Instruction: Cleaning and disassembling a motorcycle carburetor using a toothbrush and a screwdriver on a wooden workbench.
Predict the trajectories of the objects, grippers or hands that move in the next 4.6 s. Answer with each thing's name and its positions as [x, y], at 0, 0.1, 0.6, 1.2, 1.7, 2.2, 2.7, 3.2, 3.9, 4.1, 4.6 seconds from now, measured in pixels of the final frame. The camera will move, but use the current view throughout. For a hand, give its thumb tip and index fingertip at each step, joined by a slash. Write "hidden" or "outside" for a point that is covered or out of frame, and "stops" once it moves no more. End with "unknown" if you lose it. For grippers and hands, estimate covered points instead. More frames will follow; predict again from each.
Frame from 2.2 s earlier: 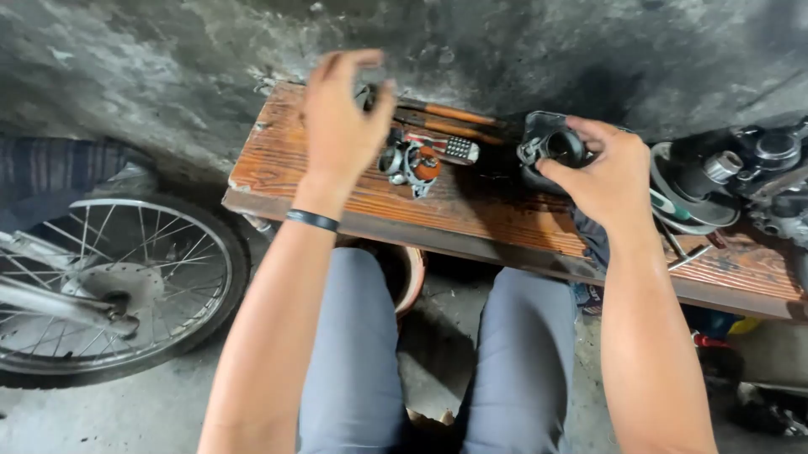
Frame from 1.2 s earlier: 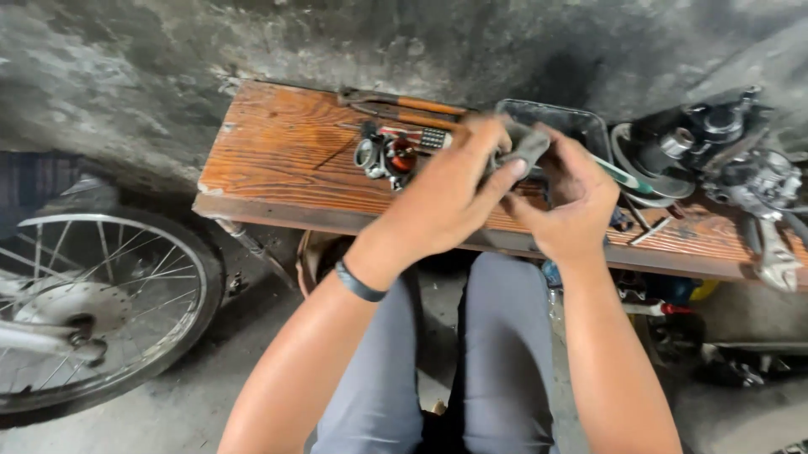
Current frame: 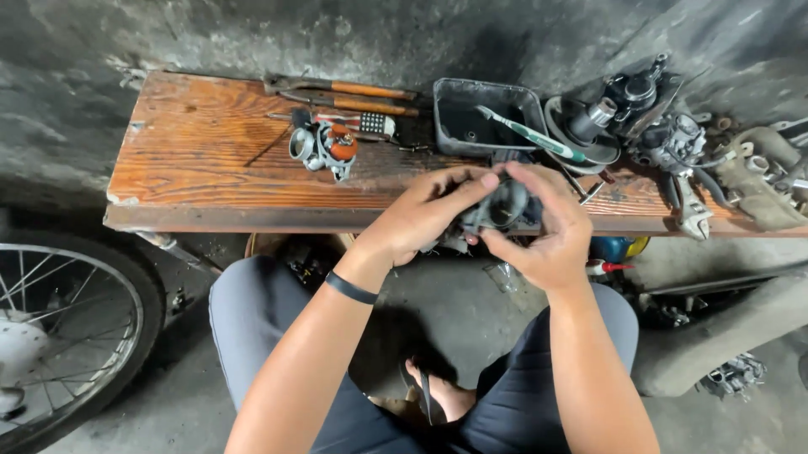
grey metal carburetor body: [497, 206] [493, 206] [469, 191] [453, 202] [444, 207] [424, 197] [416, 182] [423, 191] [414, 188] [419, 190] [413, 199]
grey cleaning rag: [452, 236] [450, 238] [449, 236] [526, 206] [470, 189] [466, 202] [453, 197] [450, 206] [452, 224] [455, 210] [458, 204]
left hand: [502, 170]/[507, 178] [477, 172]/[484, 184] [446, 173]/[460, 194] [434, 187]/[470, 169] [433, 190]/[419, 181] [408, 163]/[395, 167] [383, 152]/[431, 159] [399, 174]/[430, 175] [381, 173]/[401, 160] [409, 182]/[419, 167] [398, 190]/[407, 174]
right hand: [473, 230]/[512, 169] [470, 230]/[506, 169] [476, 209]/[489, 165] [552, 209]/[565, 200] [465, 176]/[454, 165] [488, 175]/[475, 159] [454, 215]/[448, 198] [445, 208]/[448, 198] [442, 217]/[446, 209] [440, 211]/[440, 191] [468, 192]/[463, 179]

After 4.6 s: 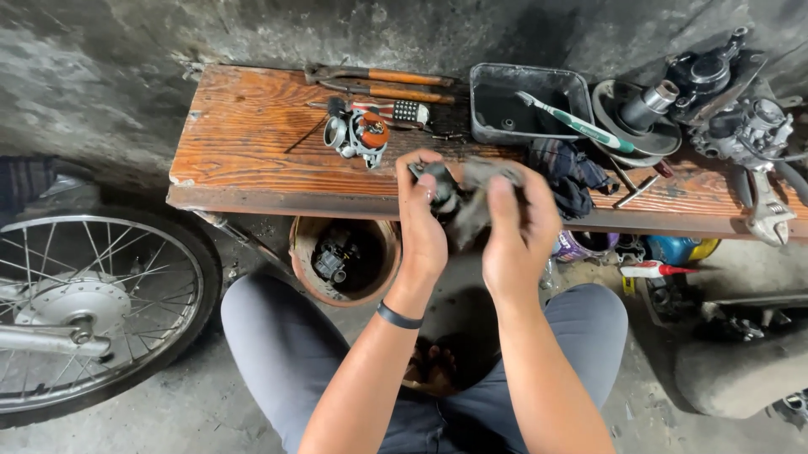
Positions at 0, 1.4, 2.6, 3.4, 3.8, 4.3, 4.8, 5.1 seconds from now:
grey metal carburetor body: [439, 188] [457, 186] [468, 175] [469, 172] [479, 176] [478, 177] [480, 185] [468, 185]
grey cleaning rag: [481, 194] [500, 207] [499, 193] [509, 238] [492, 246] [498, 256] [501, 252] [504, 268]
left hand: [425, 178]/[435, 163] [420, 148]/[475, 156] [432, 151]/[482, 163] [412, 154]/[477, 156] [441, 147]/[482, 159] [432, 148]/[466, 157] [436, 165]/[462, 166] [423, 156]/[463, 157]
right hand: [493, 182]/[489, 169] [510, 195]/[512, 181] [512, 219]/[501, 199] [525, 211]/[512, 215] [491, 206]/[501, 203] [496, 214]/[508, 220] [500, 207]/[514, 209] [480, 230]/[488, 225]

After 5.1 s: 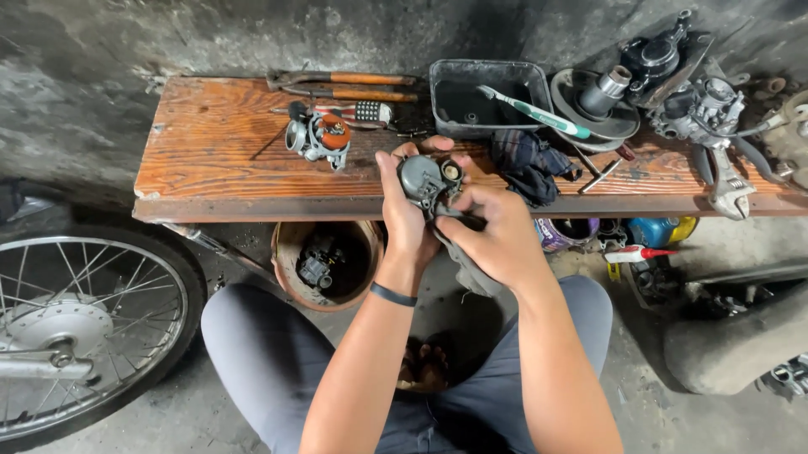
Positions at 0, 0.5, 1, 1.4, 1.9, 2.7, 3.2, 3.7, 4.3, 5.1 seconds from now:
grey metal carburetor body: [427, 179] [453, 200] [444, 200] [497, 190] [496, 200] [464, 200] [442, 153] [431, 138] [424, 141] [432, 142]
grey cleaning rag: [467, 259] [488, 180] [472, 167] [495, 160] [482, 237] [486, 197] [463, 189] [466, 173] [447, 183] [449, 187]
left hand: [380, 153]/[419, 152] [425, 168]/[457, 128] [416, 171]/[455, 137] [488, 222]/[482, 175] [466, 192]/[455, 172] [441, 185]/[459, 153] [409, 136]/[441, 119] [413, 117]/[415, 117] [446, 161]/[419, 116] [445, 172]/[420, 123]
right hand: [441, 223]/[449, 217] [488, 141]/[501, 146] [476, 195]/[483, 178] [537, 165]/[513, 168] [508, 170]/[489, 170] [504, 154]/[471, 160] [452, 158]/[464, 148] [483, 138]/[478, 141] [445, 141]/[449, 131] [435, 143]/[469, 149]

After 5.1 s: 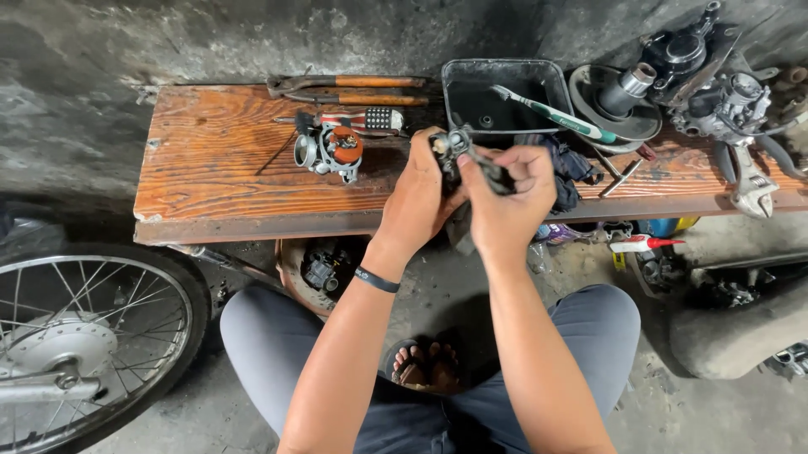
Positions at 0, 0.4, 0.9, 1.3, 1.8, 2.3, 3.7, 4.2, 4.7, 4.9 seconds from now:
grey metal carburetor body: [452, 153] [450, 155] [456, 164] [467, 165] [465, 166] [471, 169] [430, 150] [428, 151] [422, 140] [426, 140]
grey cleaning rag: [475, 202] [474, 200] [478, 210] [476, 220] [498, 206] [487, 222] [447, 199] [478, 211] [445, 174] [443, 183]
left hand: [467, 183]/[440, 133] [465, 187]/[445, 133] [474, 181]/[455, 137] [461, 188]/[459, 147] [450, 187]/[465, 149] [462, 196]/[463, 155] [430, 148]/[434, 125] [429, 155]/[434, 141] [411, 137]/[403, 120] [419, 134]/[406, 121]
right hand: [458, 156]/[495, 162] [456, 177]/[480, 196] [472, 149]/[476, 142] [496, 160]/[486, 152] [532, 157]/[526, 148] [507, 166]/[492, 166] [438, 178]/[428, 168] [475, 181]/[467, 181] [439, 181]/[443, 149] [437, 177]/[442, 156]

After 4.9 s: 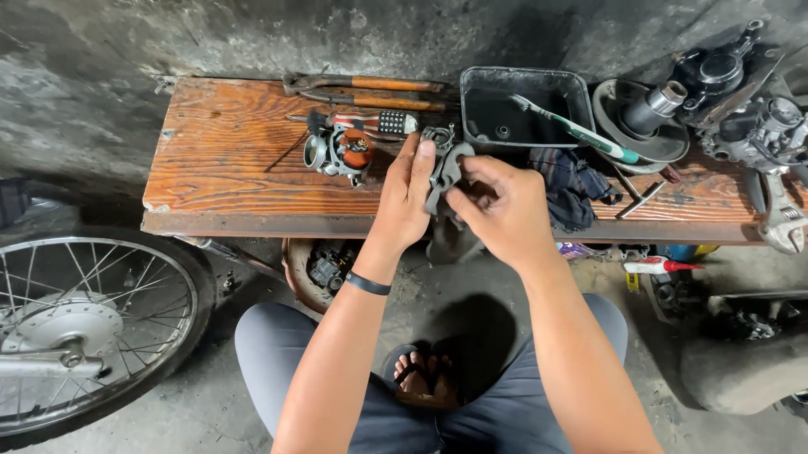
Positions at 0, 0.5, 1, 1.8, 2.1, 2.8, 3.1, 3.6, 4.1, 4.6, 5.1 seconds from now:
grey cleaning rag: [451, 195] [445, 202] [448, 218] [457, 203] [472, 191] [465, 206] [451, 186] [467, 208] [447, 183] [438, 179] [463, 195]
left hand: [429, 145]/[418, 129] [436, 152]/[437, 136] [438, 154]/[446, 117] [412, 144]/[430, 122] [407, 144]/[440, 127] [408, 146]/[439, 137] [424, 154]/[444, 144] [410, 145]/[441, 140] [423, 141]/[444, 132] [399, 141]/[435, 137] [407, 139]/[443, 137]
right hand: [446, 189]/[452, 167] [447, 200]/[440, 164] [452, 185]/[449, 163] [453, 178]/[459, 165] [488, 177]/[485, 163] [476, 184]/[464, 186] [443, 187]/[436, 183] [491, 177]/[487, 194] [433, 196]/[428, 186] [425, 202]/[432, 207] [463, 192]/[464, 171]

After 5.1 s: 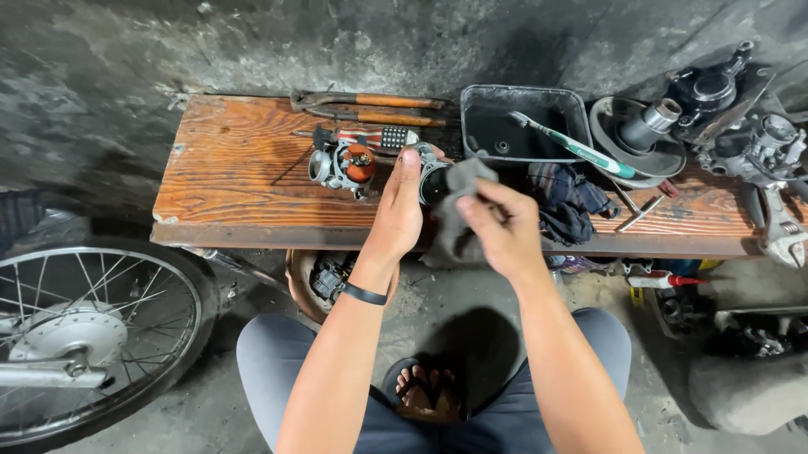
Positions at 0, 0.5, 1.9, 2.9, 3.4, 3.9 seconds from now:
grey metal carburetor body: [431, 177] [434, 171] [422, 166] [453, 209] [449, 208] [444, 205]
grey cleaning rag: [462, 208] [450, 210] [444, 189] [470, 205] [472, 199] [470, 216]
left hand: [407, 154]/[442, 153] [414, 151]/[448, 153] [423, 149]/[412, 138] [451, 176]/[480, 153] [437, 163]/[478, 150] [430, 168]/[475, 150]
right hand: [462, 205]/[463, 185] [453, 198]/[448, 183] [438, 199]/[443, 203] [469, 198]/[471, 182] [471, 196]/[483, 169] [492, 192]/[480, 183]

